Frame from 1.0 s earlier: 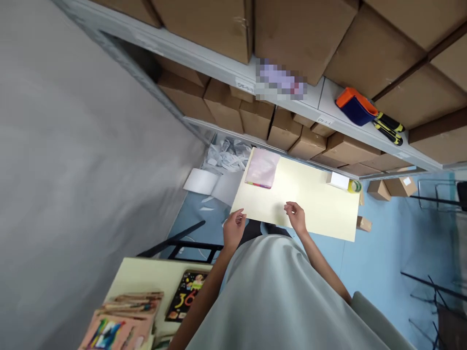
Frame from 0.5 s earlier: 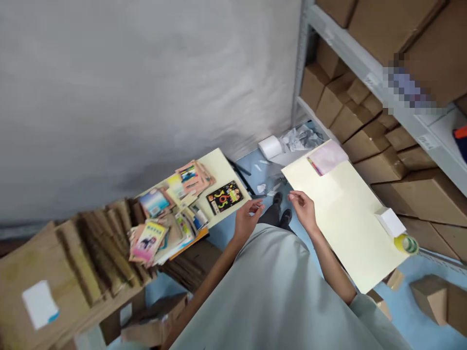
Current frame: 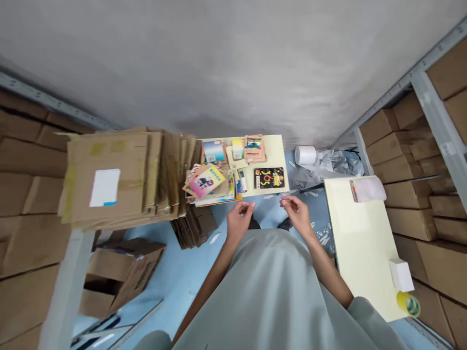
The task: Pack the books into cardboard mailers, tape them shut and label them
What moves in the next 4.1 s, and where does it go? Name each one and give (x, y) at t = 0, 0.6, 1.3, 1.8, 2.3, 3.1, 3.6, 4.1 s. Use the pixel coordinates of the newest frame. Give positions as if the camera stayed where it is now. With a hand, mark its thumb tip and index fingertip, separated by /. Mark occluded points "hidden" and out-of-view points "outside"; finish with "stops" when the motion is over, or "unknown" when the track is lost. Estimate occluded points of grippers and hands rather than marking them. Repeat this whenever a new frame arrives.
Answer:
flattened cardboard mailer with white and blue label: (106, 180) (104, 185) (68, 177) (208, 168) (251, 176) (236, 180) (206, 175) (158, 179)
left hand: (254, 203)/(250, 209) (121, 206)/(120, 201) outside (154, 219)/(167, 207) (194, 189)/(192, 170) (186, 183)/(187, 173) (136, 204)/(142, 197) (116, 222)/(110, 220)
right hand: (282, 200)/(280, 200) (146, 203)/(157, 202) (116, 205)/(125, 205) (220, 176)/(205, 173) (255, 197)/(250, 192) (237, 205)/(242, 204) (206, 185)/(216, 177) (135, 177)/(151, 164)

